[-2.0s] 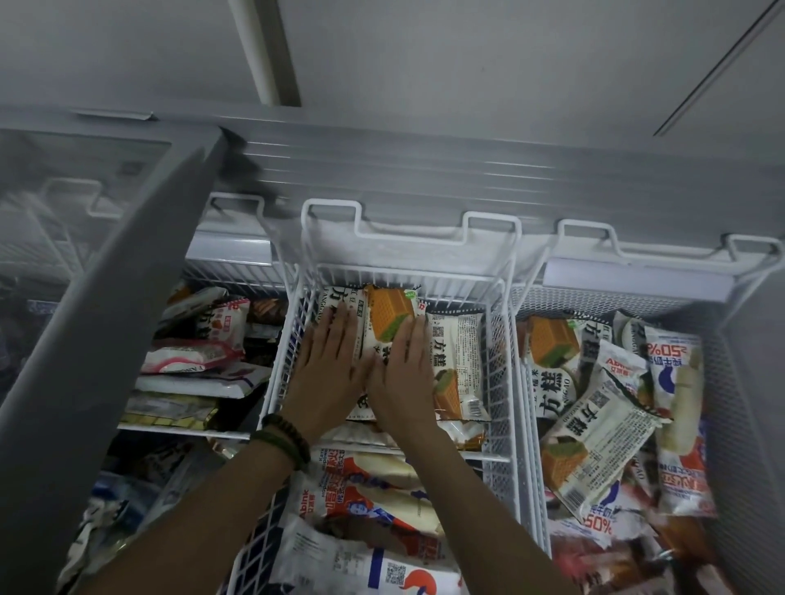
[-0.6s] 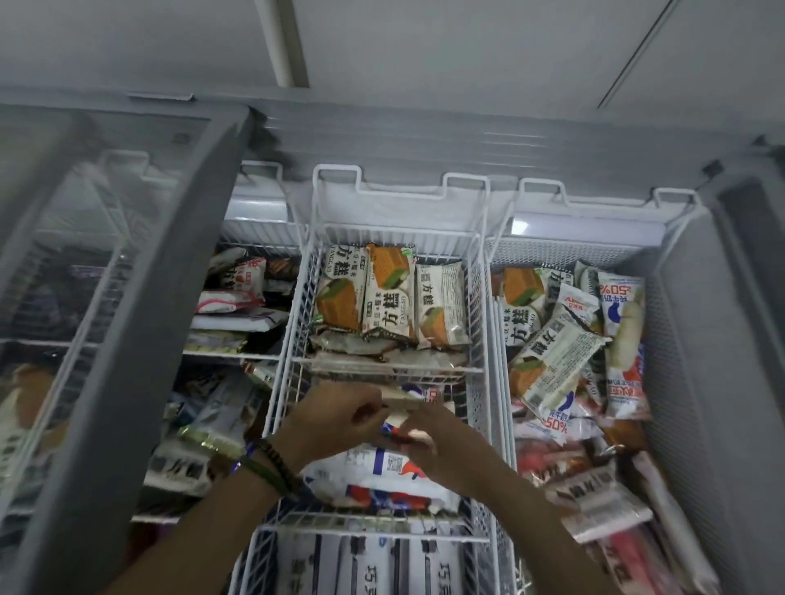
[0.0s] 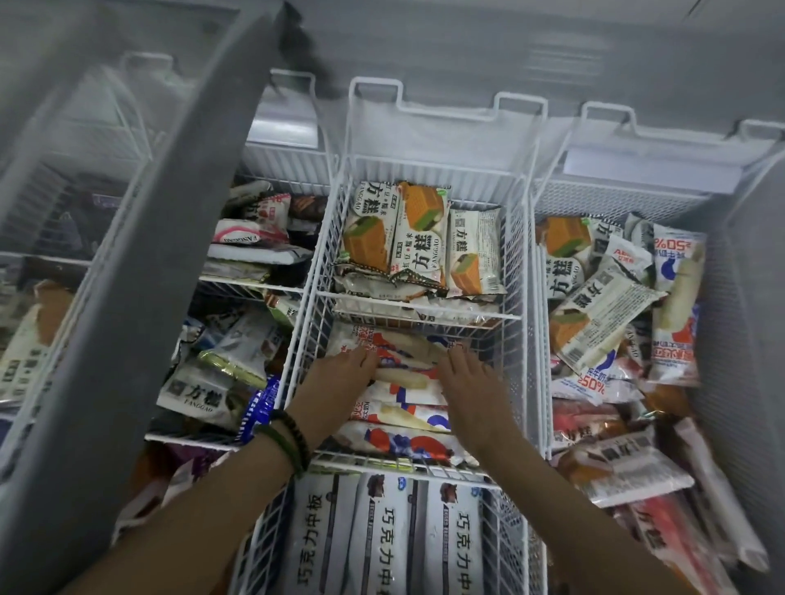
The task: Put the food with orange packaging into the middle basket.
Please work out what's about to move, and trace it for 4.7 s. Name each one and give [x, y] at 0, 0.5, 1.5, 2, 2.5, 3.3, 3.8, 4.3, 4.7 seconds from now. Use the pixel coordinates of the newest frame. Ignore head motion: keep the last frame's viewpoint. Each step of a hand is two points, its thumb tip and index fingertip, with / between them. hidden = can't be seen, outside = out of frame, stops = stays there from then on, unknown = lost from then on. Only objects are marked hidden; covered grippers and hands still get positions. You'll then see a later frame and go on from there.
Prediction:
long white chocolate bar packet: [456, 540] [456, 540] [456, 540] [456, 540] [456, 540] [435, 541] [445, 511] [438, 536] [438, 536]
left hand: [351, 383]/[372, 359] [388, 372]/[391, 359] [385, 357]/[366, 316] [393, 367]/[372, 318] [402, 471]/[395, 476] [355, 549]/[352, 533] [359, 531]/[346, 488] [397, 520]/[382, 539] [585, 388]/[562, 410]
right hand: [459, 403]/[437, 359] [452, 371]/[452, 359] [417, 370]/[433, 335] [422, 366]/[438, 330] [450, 494]/[445, 484] [454, 567]/[456, 552] [418, 573]/[420, 502] [410, 520]/[422, 559] [599, 391]/[623, 441]

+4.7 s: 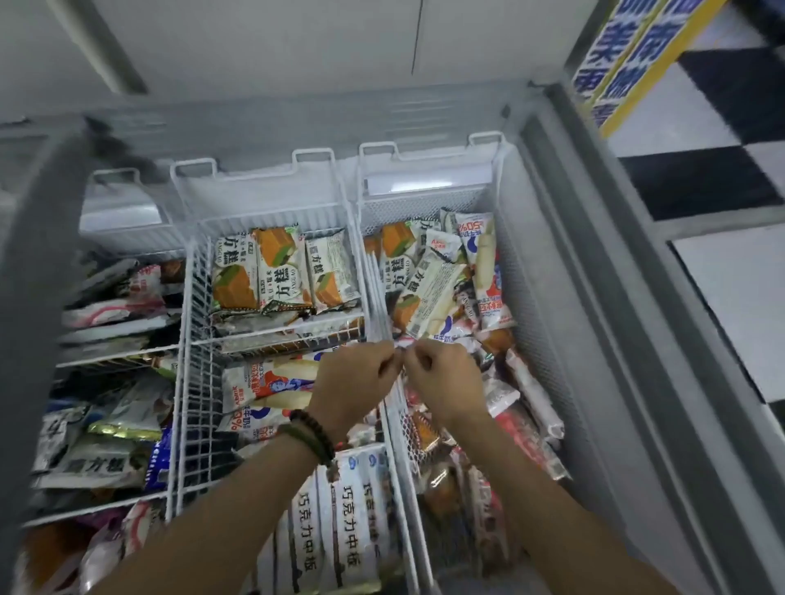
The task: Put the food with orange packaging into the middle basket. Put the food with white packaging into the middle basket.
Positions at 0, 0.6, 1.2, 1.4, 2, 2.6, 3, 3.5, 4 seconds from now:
orange and white Fanggao packet: [428, 294] [437, 281] [424, 251] [426, 262] [447, 263] [420, 251] [307, 253] [257, 261] [234, 245]
orange and white Fanggao packet: [396, 253] [396, 253] [396, 236] [397, 243] [422, 236] [373, 238] [337, 240] [315, 254] [311, 244]
white, red and blue milk ice cream packet: [444, 248] [444, 248] [461, 272] [476, 267] [466, 306] stops
left hand: [398, 350]/[385, 371] [446, 307]/[415, 270] [439, 246]/[430, 253] [441, 251]/[427, 264] [460, 262]/[452, 247] [430, 233]/[433, 250] [309, 236]/[308, 249] [254, 248]/[226, 240] [251, 257]/[230, 233]
right hand: [407, 349]/[420, 378] [478, 291]/[495, 304] [435, 290]/[457, 264] [467, 294]/[478, 268] [488, 280]/[488, 274] [435, 239]/[442, 233] [337, 245]/[333, 232] [327, 261]/[334, 229] [305, 253]/[313, 226]

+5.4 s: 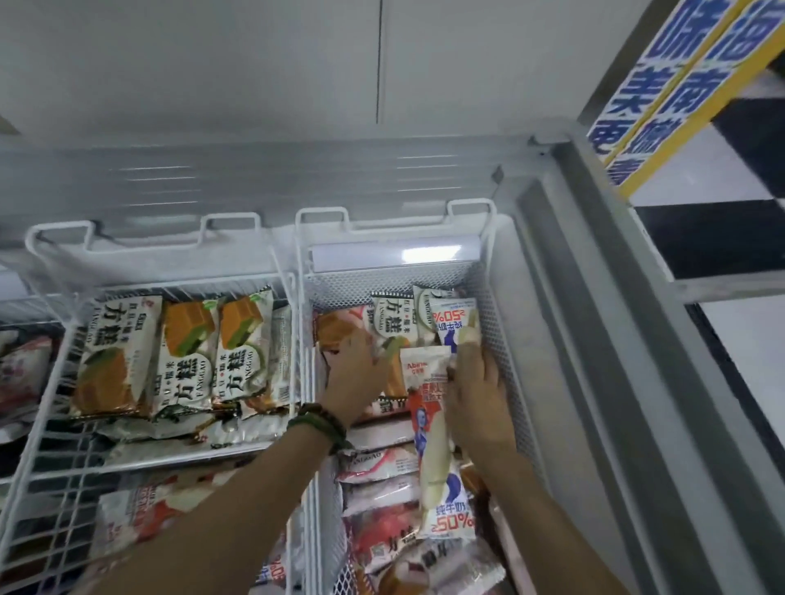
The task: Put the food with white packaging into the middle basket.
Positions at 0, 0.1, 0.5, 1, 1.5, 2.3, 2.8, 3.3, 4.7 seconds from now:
orange and white Fanggao packet: [394, 334] [396, 326] [398, 319] [410, 311] [387, 303] [171, 345] [172, 337] [185, 333] [174, 353]
orange and white Fanggao packet: [426, 312] [426, 312] [426, 312] [447, 309] [415, 352] [234, 331] [230, 319] [227, 318] [234, 336]
white, red and blue milk ice cream packet: [435, 442] [435, 442] [435, 442] [435, 442] [435, 442] [435, 442] [435, 442] [435, 442] [363, 450]
white, red and blue milk ice cream packet: [461, 343] [462, 349] [449, 418] [461, 440] stops
left hand: [402, 340]/[381, 352] [403, 343]/[386, 350] [431, 329]/[382, 332] [454, 324]/[406, 330] [413, 305]/[406, 290] [139, 328]/[124, 317] [186, 345]/[169, 302] [182, 335]/[164, 292] [401, 462]/[357, 424]
right hand: [456, 384]/[472, 344] [453, 385]/[479, 347] [445, 462]/[454, 430] [449, 344]/[444, 327] [401, 324]/[411, 287] [233, 347]/[261, 311] [202, 343]/[232, 302] [213, 333]/[236, 292] [446, 471]/[480, 449]

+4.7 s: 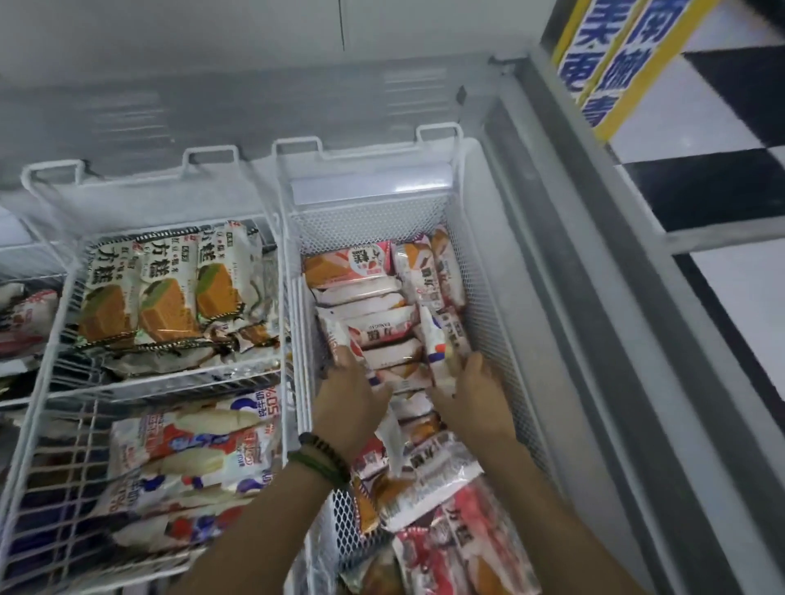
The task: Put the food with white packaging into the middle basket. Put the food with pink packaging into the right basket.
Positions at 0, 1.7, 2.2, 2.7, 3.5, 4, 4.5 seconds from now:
white, red and blue milk ice cream packet: [350, 362] [227, 471] [212, 470] [198, 468] [216, 458] [210, 468] [185, 461]
white, red and blue milk ice cream packet: [439, 352] [178, 438] [170, 421] [191, 413] stops
left hand: [388, 378]/[345, 348] [179, 498]/[160, 503] unknown
right hand: [430, 384]/[462, 365] [212, 466]/[185, 419] [246, 419]/[178, 391] [250, 499]/[203, 443] [193, 459]/[199, 411] [187, 454]/[199, 406] [462, 428]/[470, 404]

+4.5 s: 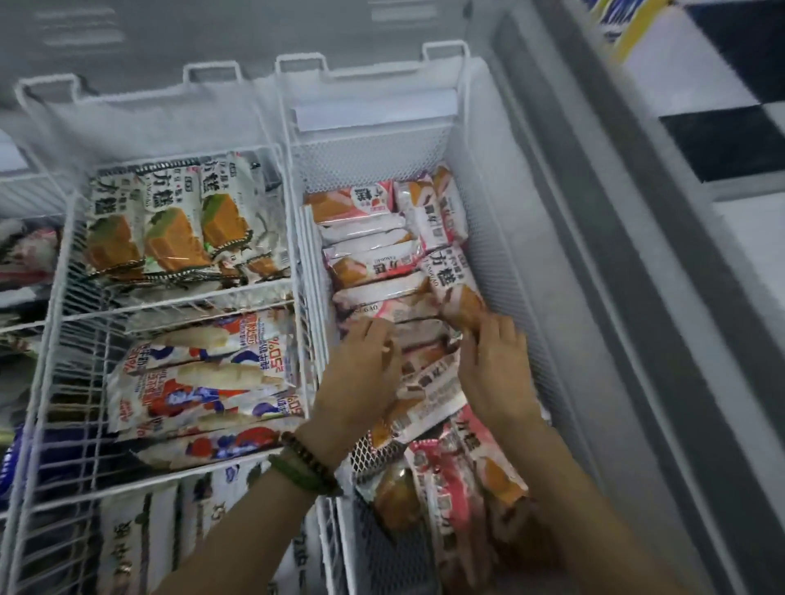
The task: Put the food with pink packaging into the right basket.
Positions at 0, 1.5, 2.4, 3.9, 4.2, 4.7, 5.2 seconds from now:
pale pink and brown Fanggao packet: [423, 400] [442, 404] [419, 415] [402, 434] [412, 411] [433, 379] [435, 382]
pale pink and brown Fanggao packet: hidden [496, 361] [516, 376] stops
bright pink Fanggao packet: [488, 456] [488, 456] [488, 456] [501, 414] [465, 418] [465, 418] [452, 412]
left hand: [399, 345]/[396, 338] [414, 438]/[425, 407] [438, 396]/[428, 408] [398, 370]/[411, 352] [405, 366]/[406, 359] [393, 388]/[420, 350] [386, 388]/[397, 387]
right hand: [471, 341]/[478, 321] [497, 394]/[506, 351] [432, 380]/[448, 353] [409, 405]/[410, 405] [425, 384]/[429, 387] [447, 382]/[445, 368] [444, 434]/[471, 378]

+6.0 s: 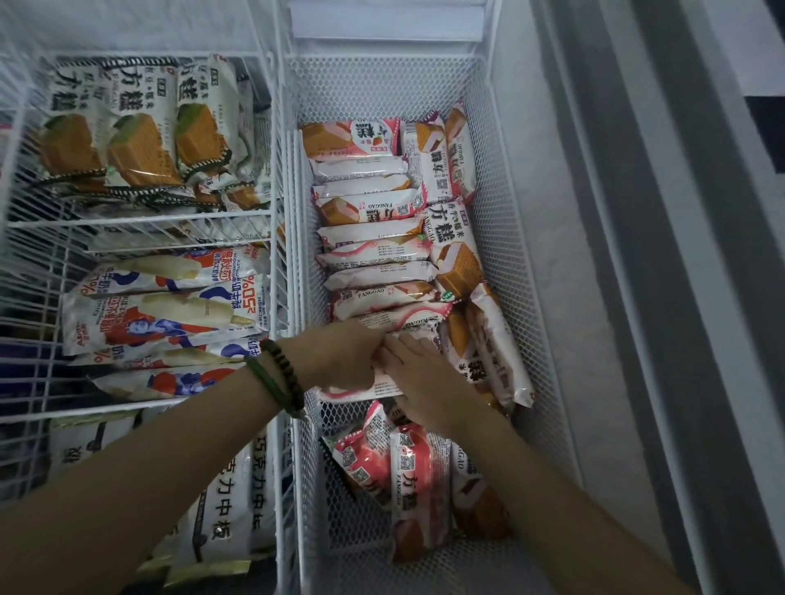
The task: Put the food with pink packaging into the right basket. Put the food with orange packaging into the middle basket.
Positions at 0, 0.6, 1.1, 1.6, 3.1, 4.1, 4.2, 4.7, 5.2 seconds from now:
pale pink and brown Fanggao packet: [411, 337] [398, 351] stops
pale pink and brown Fanggao packet: [500, 346] [480, 329] [472, 361] [467, 342] [474, 349] stops
bright pink Fanggao packet: [368, 386] [415, 374] [414, 375] [369, 380] [405, 367] [377, 378] stops
bright pink Fanggao packet: [364, 451] [364, 451] [364, 451] [364, 451] [412, 410] [402, 466] [400, 466] [394, 425] [394, 425]
orange and white Fanggao packet: [352, 458] [352, 458] [352, 458] [352, 458] [352, 458] [403, 422] [404, 422] [417, 377] [413, 256]
left hand: [365, 364]/[382, 347] [375, 373]/[401, 352] [372, 372]/[407, 350] [426, 394]/[424, 388] [368, 425]/[387, 382] [355, 445]/[399, 415] [358, 447]/[391, 424] [391, 392]/[425, 367] [400, 246]/[396, 227]
right hand: [404, 388]/[369, 354] [485, 338]/[497, 314] [487, 361]/[492, 337] [464, 395]/[490, 338] [435, 415]/[431, 394] [455, 442]/[440, 427] [452, 440]/[437, 425] [471, 418]/[455, 422] [474, 417]/[455, 411]

